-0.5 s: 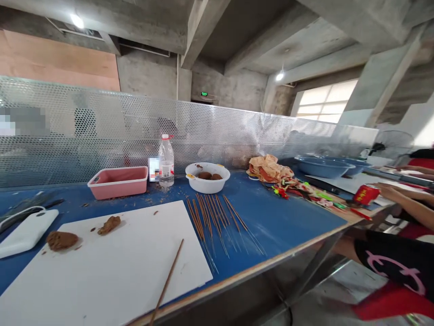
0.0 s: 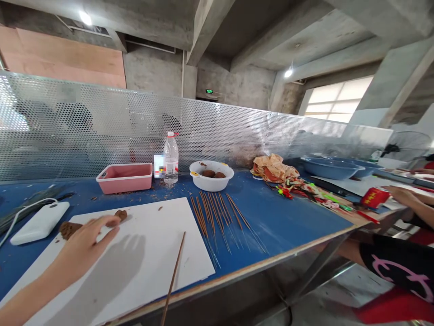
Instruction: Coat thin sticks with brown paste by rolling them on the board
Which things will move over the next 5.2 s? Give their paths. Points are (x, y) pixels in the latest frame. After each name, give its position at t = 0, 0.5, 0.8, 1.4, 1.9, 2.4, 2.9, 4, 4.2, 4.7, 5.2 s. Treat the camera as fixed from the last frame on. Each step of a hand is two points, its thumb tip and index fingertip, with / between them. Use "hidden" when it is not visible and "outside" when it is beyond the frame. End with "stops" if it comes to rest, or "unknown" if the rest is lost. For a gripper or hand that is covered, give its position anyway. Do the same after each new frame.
paste-coated thin stick: hidden (239, 235) (237, 213) stops
smaller brown paste lump: (121, 216) (128, 211) (126, 212) (123, 215) (122, 218) (122, 217) (135, 224) (136, 228) (133, 222) (124, 214) (121, 212)
small pinch of brown paste: hidden hidden hidden hidden hidden hidden hidden hidden (149, 220) (140, 223) (143, 219)
left hand: (115, 226)/(118, 221) (132, 211)/(129, 208) (130, 211)/(130, 214) (130, 211)/(129, 216) (128, 219)/(124, 220) (130, 216)/(128, 219) (131, 228)/(144, 216) (138, 231)/(143, 227) (138, 221)/(141, 216) (133, 211)/(132, 212) (131, 208)/(129, 210)

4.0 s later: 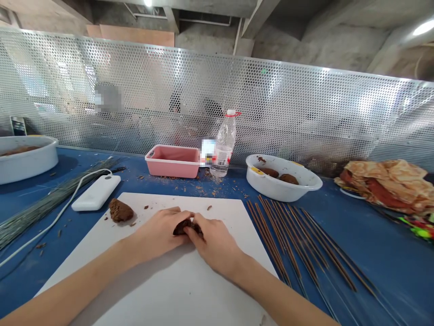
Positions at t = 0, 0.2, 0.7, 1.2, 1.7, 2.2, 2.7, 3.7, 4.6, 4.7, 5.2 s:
smaller brown paste lump: (182, 226) (179, 217) (169, 204) (166, 200) (166, 200) (166, 201) (167, 203) (166, 202) (172, 217) stops
small pinch of brown paste: hidden (201, 222) (191, 225) (194, 219) (192, 229) (192, 231) (194, 229) (211, 208) (192, 216) stops
left hand: (185, 232)/(191, 228) (187, 220)/(189, 211) (181, 204)/(179, 203) (179, 199)/(175, 199) (180, 201)/(175, 204) (180, 201)/(176, 203) (181, 204)/(175, 205) (179, 203)/(175, 203) (183, 223)/(187, 214) (186, 221)/(190, 212) (186, 218)/(191, 221)
right hand: (190, 228)/(186, 230) (194, 219)/(189, 224) (192, 220)/(188, 235) (193, 221)/(182, 223) (192, 226)/(187, 233) (195, 226)/(189, 234) (190, 230)/(191, 236) (209, 206)/(206, 209) (192, 215)/(188, 220) (192, 217)/(186, 220) (190, 218)/(187, 227)

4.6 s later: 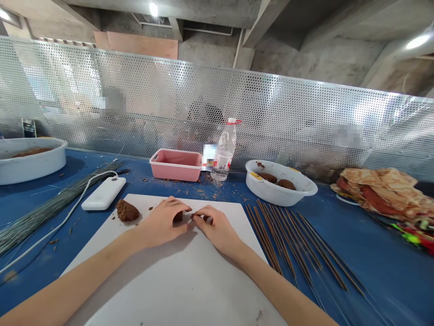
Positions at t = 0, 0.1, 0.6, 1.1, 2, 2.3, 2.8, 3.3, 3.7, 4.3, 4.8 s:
left hand: (187, 223)/(191, 215) (190, 221)/(193, 213) (190, 219)/(195, 221) (189, 216)/(191, 221) (188, 221)/(190, 221) (184, 219)/(189, 222) (185, 218)/(189, 221) (187, 217)/(191, 224) (188, 218)/(194, 223) (191, 224)/(194, 216) (192, 222)/(194, 221)
right hand: (196, 216)/(191, 220) (195, 217)/(190, 220) (194, 218)/(191, 226) (191, 220)/(188, 224) (193, 220)/(190, 224) (192, 217)/(190, 226) (190, 219)/(188, 218) (193, 218)/(195, 211) (193, 219)/(197, 210) (196, 215)/(200, 203) (193, 217)/(198, 202)

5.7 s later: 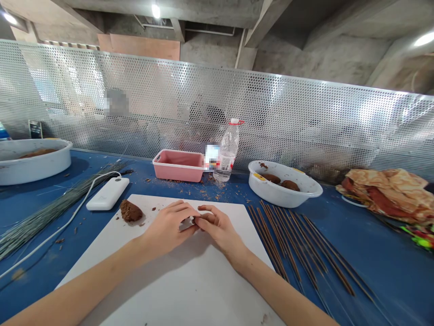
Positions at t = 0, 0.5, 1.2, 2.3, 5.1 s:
small pinch of brown paste: (195, 220) (194, 221) (194, 220) (202, 216) (205, 215)
left hand: (195, 222)/(200, 222) (196, 223)/(201, 223) (194, 224)/(203, 209) (192, 218)/(198, 223) (199, 216)/(199, 209)
right hand: (195, 218)/(197, 210) (194, 220)/(196, 213) (194, 219)/(192, 225) (199, 213)/(198, 213) (198, 213)/(197, 214)

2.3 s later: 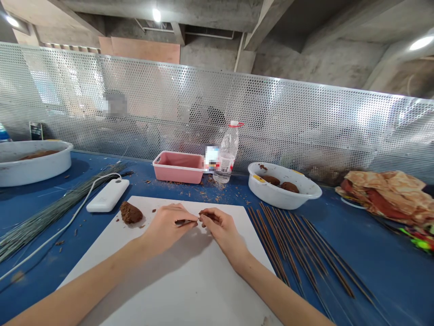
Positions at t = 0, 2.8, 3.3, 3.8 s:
left hand: (193, 219)/(198, 225) (200, 218)/(200, 211) unknown
right hand: (199, 215)/(198, 215) (199, 215)/(197, 216) (199, 215)/(198, 215) (205, 179)/(208, 171)

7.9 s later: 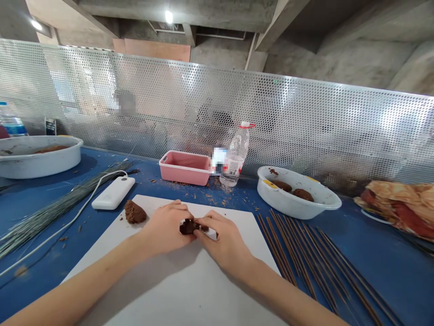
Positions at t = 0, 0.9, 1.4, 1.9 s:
smaller brown paste lump: (188, 226) (186, 215) (184, 212) (183, 210)
left hand: (193, 233)/(191, 233) (193, 219)/(193, 221) (188, 216)/(187, 218) (188, 212)/(187, 214)
right hand: (198, 230)/(190, 226) (208, 215)/(202, 216) (206, 228)/(198, 233) (206, 227)/(196, 230)

